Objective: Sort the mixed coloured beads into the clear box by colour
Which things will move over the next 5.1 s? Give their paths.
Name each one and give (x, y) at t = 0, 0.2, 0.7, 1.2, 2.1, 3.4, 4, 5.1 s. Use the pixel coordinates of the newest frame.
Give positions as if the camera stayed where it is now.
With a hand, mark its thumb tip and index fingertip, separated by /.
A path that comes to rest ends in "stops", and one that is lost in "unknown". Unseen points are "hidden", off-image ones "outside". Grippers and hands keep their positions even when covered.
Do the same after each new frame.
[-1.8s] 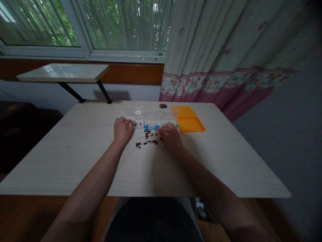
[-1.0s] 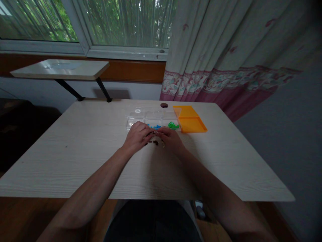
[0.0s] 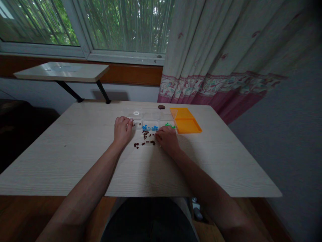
small dark brown bead: hidden hidden (155, 133) (152, 132) (136, 122) hidden hidden hidden
small dark brown bead: hidden hidden hidden hidden hidden (155, 131) (151, 132) (135, 123)
left hand: (132, 121)/(133, 126) (133, 122)/(133, 123) (133, 122)/(134, 121) (150, 135)/(153, 130) (135, 122)/(135, 123) (137, 125)/(141, 120) (150, 135)/(153, 131) (135, 122)/(135, 124)

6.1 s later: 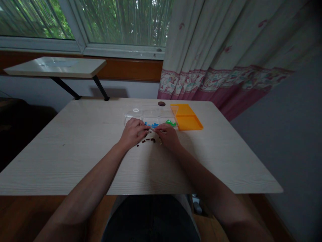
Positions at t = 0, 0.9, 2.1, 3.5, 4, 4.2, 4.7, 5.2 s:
small dark brown bead: (153, 130) (139, 122) hidden hidden hidden hidden hidden hidden
small dark brown bead: hidden hidden hidden hidden (150, 135) (151, 132) (151, 132) (135, 120)
left hand: (149, 132)/(150, 128) (139, 122)/(138, 123) (151, 134)/(152, 127) (134, 119)/(133, 124) (131, 119)/(132, 119) (143, 126)/(143, 124) (150, 134)/(150, 132) (135, 119)/(133, 124)
right hand: (154, 129)/(153, 131) (154, 135)/(151, 133) (154, 128)/(154, 131) (150, 139)/(149, 139) (152, 135)/(151, 135) (152, 132)/(152, 133) (152, 131)/(152, 134) (154, 140)/(155, 139)

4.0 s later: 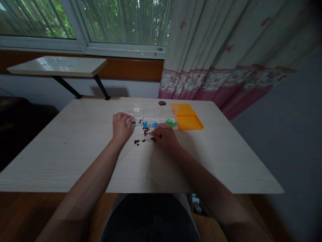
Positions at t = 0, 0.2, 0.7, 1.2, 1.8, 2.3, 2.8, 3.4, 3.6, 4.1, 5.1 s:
small dark brown bead: (150, 134) (151, 131) (151, 131) (135, 119) hidden hidden hidden hidden hidden hidden hidden
small dark brown bead: hidden hidden hidden hidden (155, 138) (153, 130) (152, 132) (136, 119) hidden hidden hidden
left hand: (132, 118)/(133, 118) (143, 125)/(144, 123) (150, 133)/(151, 131) (135, 118)/(134, 123) (132, 120)/(131, 119) (152, 134)/(151, 129) (152, 134)/(151, 132) (136, 119)/(135, 120) (133, 119)/(133, 121) (132, 118)/(131, 122) (151, 135)/(151, 133)

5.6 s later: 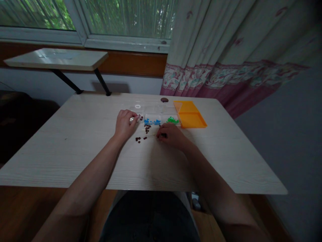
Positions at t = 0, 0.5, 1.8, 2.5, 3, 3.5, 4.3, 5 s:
left hand: (138, 117)/(137, 118) (133, 114)/(131, 117) (154, 132)/(153, 131) (143, 120)/(144, 121) (152, 129)/(152, 130) (147, 124)/(147, 124) (146, 123)/(147, 124) (152, 130)/(152, 129)
right hand: (160, 137)/(157, 137) (159, 136)/(158, 137) (156, 129)/(155, 132) (148, 139)/(147, 139) (155, 129)/(154, 129) (161, 125)/(158, 124) (163, 134)/(161, 132) (159, 128)/(160, 130)

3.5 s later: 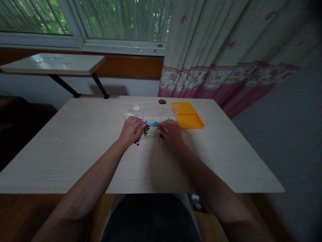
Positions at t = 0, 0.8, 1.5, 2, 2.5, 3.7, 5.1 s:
left hand: (146, 126)/(146, 127) (145, 125)/(145, 127) (150, 132)/(151, 131) (153, 134)/(153, 132) (152, 134)/(153, 133) (144, 125)/(145, 123) (133, 120)/(133, 119)
right hand: (159, 127)/(156, 126) (161, 135)/(159, 134) (157, 130)/(158, 132) (153, 130)/(154, 134) (154, 130)/(155, 134) (157, 133)/(155, 131) (161, 135)/(161, 135)

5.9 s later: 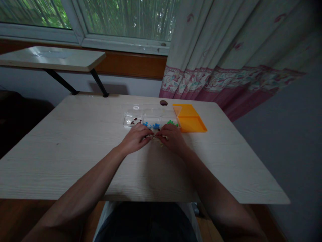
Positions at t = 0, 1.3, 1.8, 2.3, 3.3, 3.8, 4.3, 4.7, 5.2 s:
small dark brown bead: (154, 135) (135, 120) hidden hidden hidden hidden hidden hidden hidden
small dark brown bead: hidden hidden (160, 138) (155, 137) (139, 121) hidden hidden hidden hidden
left hand: (152, 138)/(154, 136) (133, 120)/(132, 119) (133, 122)/(134, 117) (154, 142)/(156, 137) (140, 122)/(138, 125) (136, 120)/(136, 125) (133, 119)/(133, 123) (132, 118)/(133, 119) (151, 137)/(153, 135)
right hand: (157, 136)/(156, 137) (164, 139)/(164, 137) (162, 139)/(162, 139) (158, 138)/(157, 138) (156, 136)/(153, 130) (157, 135)/(155, 132) (157, 134)/(156, 134) (157, 133)/(156, 133) (154, 135)/(152, 135)

